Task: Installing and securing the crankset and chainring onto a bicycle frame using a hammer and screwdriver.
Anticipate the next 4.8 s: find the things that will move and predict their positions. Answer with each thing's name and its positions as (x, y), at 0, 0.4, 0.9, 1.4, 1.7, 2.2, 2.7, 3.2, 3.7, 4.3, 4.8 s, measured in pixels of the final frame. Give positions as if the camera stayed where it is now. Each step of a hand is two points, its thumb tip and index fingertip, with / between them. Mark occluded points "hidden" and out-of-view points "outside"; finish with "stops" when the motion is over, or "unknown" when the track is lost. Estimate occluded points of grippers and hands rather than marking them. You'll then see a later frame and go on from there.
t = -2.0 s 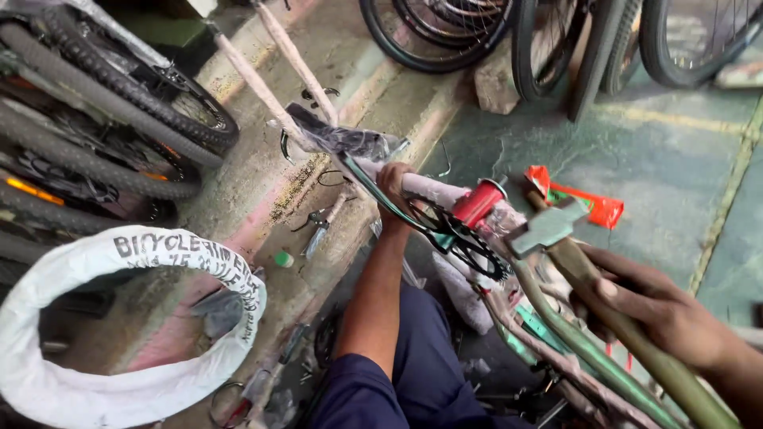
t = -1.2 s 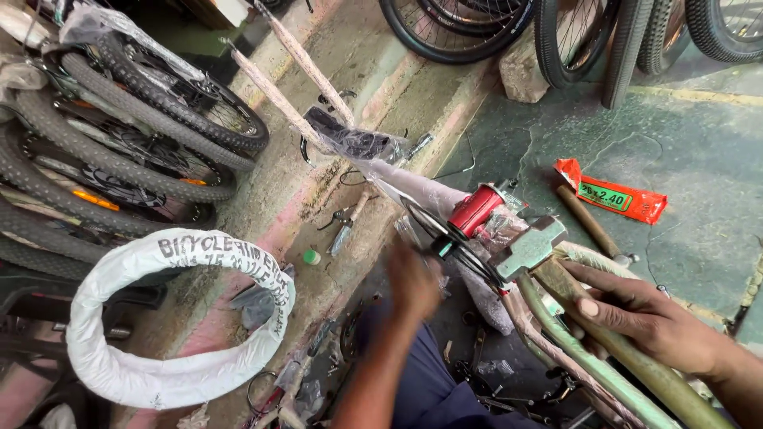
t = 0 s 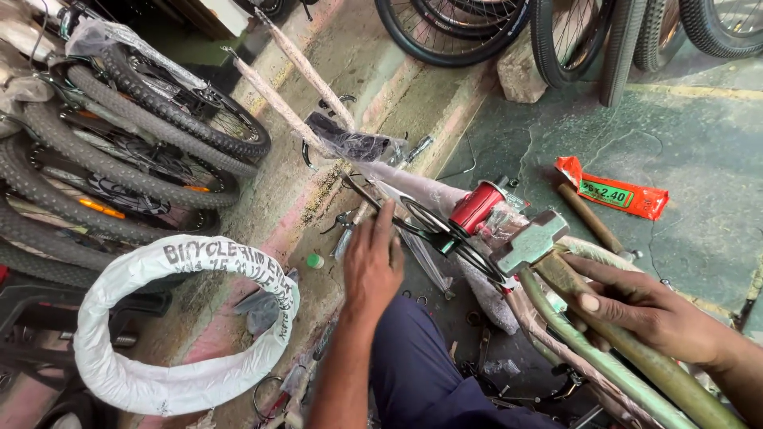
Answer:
wooden-handled steel hammer: (584, 303) (585, 299) (583, 302) (585, 299) (590, 303) (618, 305) (611, 299) outside (535, 260) (493, 278) (514, 262)
black crank arm with chainring: (451, 242) (454, 238) (450, 239) (454, 240) (457, 245) (470, 248) (480, 247) (471, 260) (468, 255) (472, 249) (471, 243)
wrapped bicycle frame with fork: (476, 211) (478, 206) (477, 209) (478, 207) (480, 209) (486, 211) (485, 206) (443, 216) (425, 222) (429, 223) (434, 219)
left hand: (397, 241)/(390, 203) (514, 382)/(521, 358) (414, 240)/(399, 213) (533, 363)/(535, 381) (534, 351)/(563, 360) (537, 325)/(545, 331) (488, 291)/(444, 192) (432, 227)/(429, 204) (410, 232)/(432, 221) (414, 226)/(434, 219) (426, 227)/(436, 215)
right hand: (581, 298)/(564, 260) (585, 301)/(565, 261) (583, 299)/(565, 261) (586, 299)/(566, 261) (586, 300)/(568, 264) (619, 334)/(605, 263) (607, 335)/(608, 263) outside/(741, 239) (566, 296)/(524, 233) (517, 309)/(491, 280) (581, 309)/(550, 256)

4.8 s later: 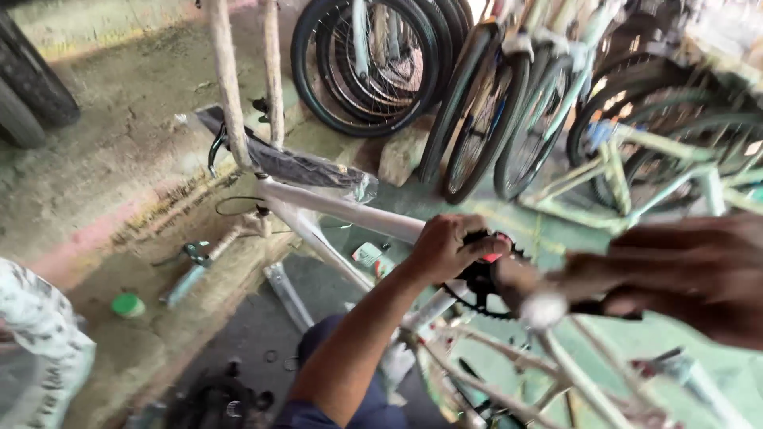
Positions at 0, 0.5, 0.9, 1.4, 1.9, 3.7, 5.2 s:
wooden-handled steel hammer: (590, 280) (616, 389) (579, 343) (577, 373) (631, 285) (666, 320) (567, 316)
black crank arm with chainring: (483, 275) (498, 275) (498, 278) (501, 279) (495, 274) (495, 272) (428, 269)
wrapped bicycle frame with fork: (494, 245) (509, 242) (513, 246) (513, 246) (506, 241) stops
left hand: (505, 249)/(476, 244) (515, 243)/(478, 243) (507, 242)/(473, 244) (510, 248)/(470, 246) (510, 245)/(473, 243) (474, 227)/(461, 242) (442, 319)/(433, 325)
right hand: (677, 302)/(626, 275) (670, 403)/(666, 368) (605, 388)/(584, 336) (593, 415)/(583, 355) (655, 298)/(622, 252) (661, 340)/(647, 308) (570, 327)/(542, 284)

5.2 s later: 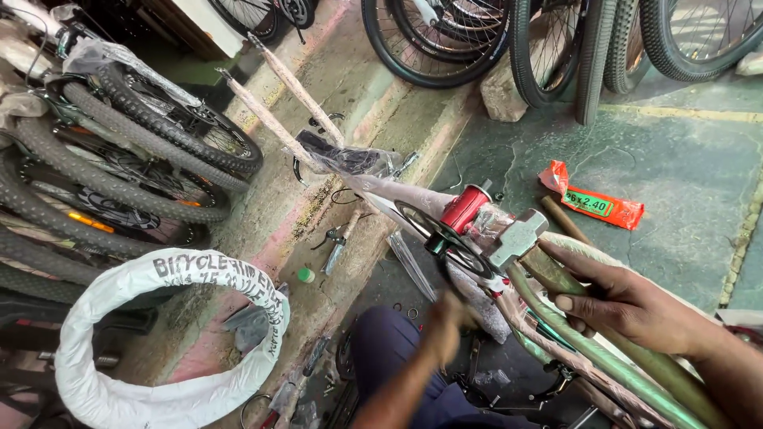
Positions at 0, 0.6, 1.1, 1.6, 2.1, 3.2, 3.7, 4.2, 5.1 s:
wooden-handled steel hammer: (570, 290) (572, 294) (577, 293) (577, 293) (578, 294) (581, 297) (581, 298) (580, 296) (585, 307)
left hand: (447, 293)/(466, 295) (417, 270)/(394, 230) (437, 282)/(423, 230) (486, 359)/(488, 316) (475, 343)/(469, 325) (494, 365)/(490, 351) (387, 232)/(374, 193) (471, 297)/(479, 296) (475, 304)/(502, 313)
right hand: (559, 305)/(544, 248) (563, 308)/(545, 245) (567, 309)/(551, 246) (564, 309)/(547, 244) (565, 311)/(552, 252) (573, 313)/(554, 253) (568, 310)/(551, 245) (571, 313)/(553, 253) (596, 320)/(583, 264)

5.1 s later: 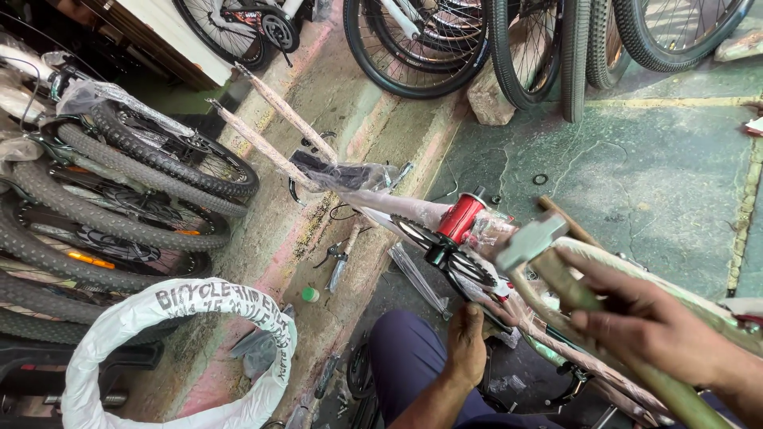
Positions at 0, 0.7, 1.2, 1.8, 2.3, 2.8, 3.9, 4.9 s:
wooden-handled steel hammer: (578, 300) (621, 278) (575, 297) (604, 287) (569, 298) (571, 295) (572, 296) (578, 298)
left hand: (471, 306)/(499, 313) (475, 307)/(498, 315) (471, 307)/(495, 312) (475, 306)/(496, 313) (485, 322)/(507, 318) (536, 381)/(539, 351) (383, 247)/(365, 208) (449, 316)/(430, 301)
right hand: (590, 312)/(573, 258) (604, 288)/(607, 225) (571, 312)/(550, 252) (592, 286)/(589, 241) (562, 311)/(539, 256) (563, 303)/(539, 249) (565, 310)/(546, 256) (572, 314)/(551, 256)

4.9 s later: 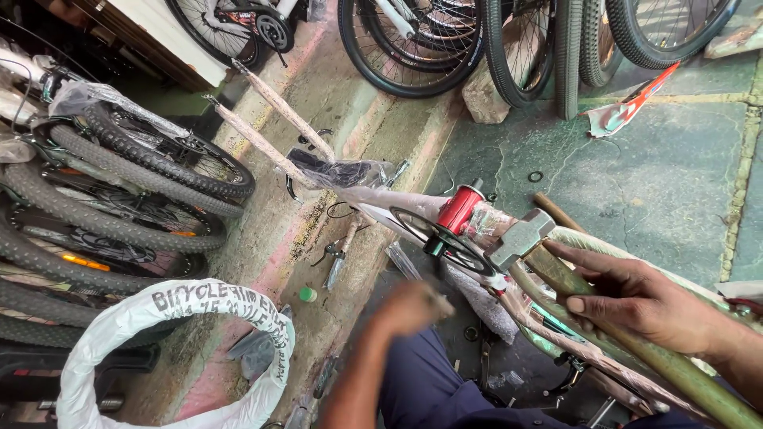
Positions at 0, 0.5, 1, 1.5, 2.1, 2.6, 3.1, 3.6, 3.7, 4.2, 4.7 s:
wooden-handled steel hammer: (576, 291) (579, 291) (581, 288) (574, 289) (575, 289) (576, 291) (574, 291) (573, 292) (573, 290) (620, 288) (657, 272)
left hand: (448, 313)/(428, 298) (374, 249)/(354, 205) (506, 388)/(526, 321) (387, 247)/(380, 198) (478, 326)/(475, 308) (515, 395)/(508, 376) (384, 238)/(374, 201) (447, 285)/(439, 279) (445, 284)/(449, 281) (451, 288)/(467, 294) (453, 286)/(470, 294)
right hand: (570, 306)/(548, 250) (575, 307)/(552, 250) (575, 301)/(551, 244) (567, 300)/(541, 245) (565, 301)/(540, 246) (569, 304)/(546, 247) (565, 304)/(539, 247) (562, 301)/(536, 245) (562, 301)/(537, 245) (598, 284)/(595, 229) (634, 259)/(643, 202)

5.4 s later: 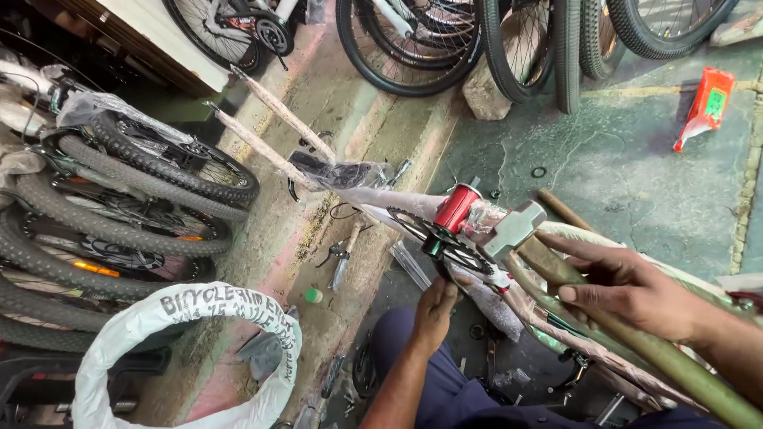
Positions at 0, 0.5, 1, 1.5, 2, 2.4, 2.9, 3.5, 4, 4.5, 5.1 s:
left hand: (452, 283)/(468, 285) (535, 376)/(532, 349) (386, 251)/(371, 206) (407, 261)/(391, 227) (413, 261)/(391, 218) (496, 357)/(488, 328) (485, 343)/(474, 319) (454, 304)/(444, 292) (415, 253)/(421, 203) (485, 334)/(490, 323) (397, 244)/(397, 199)

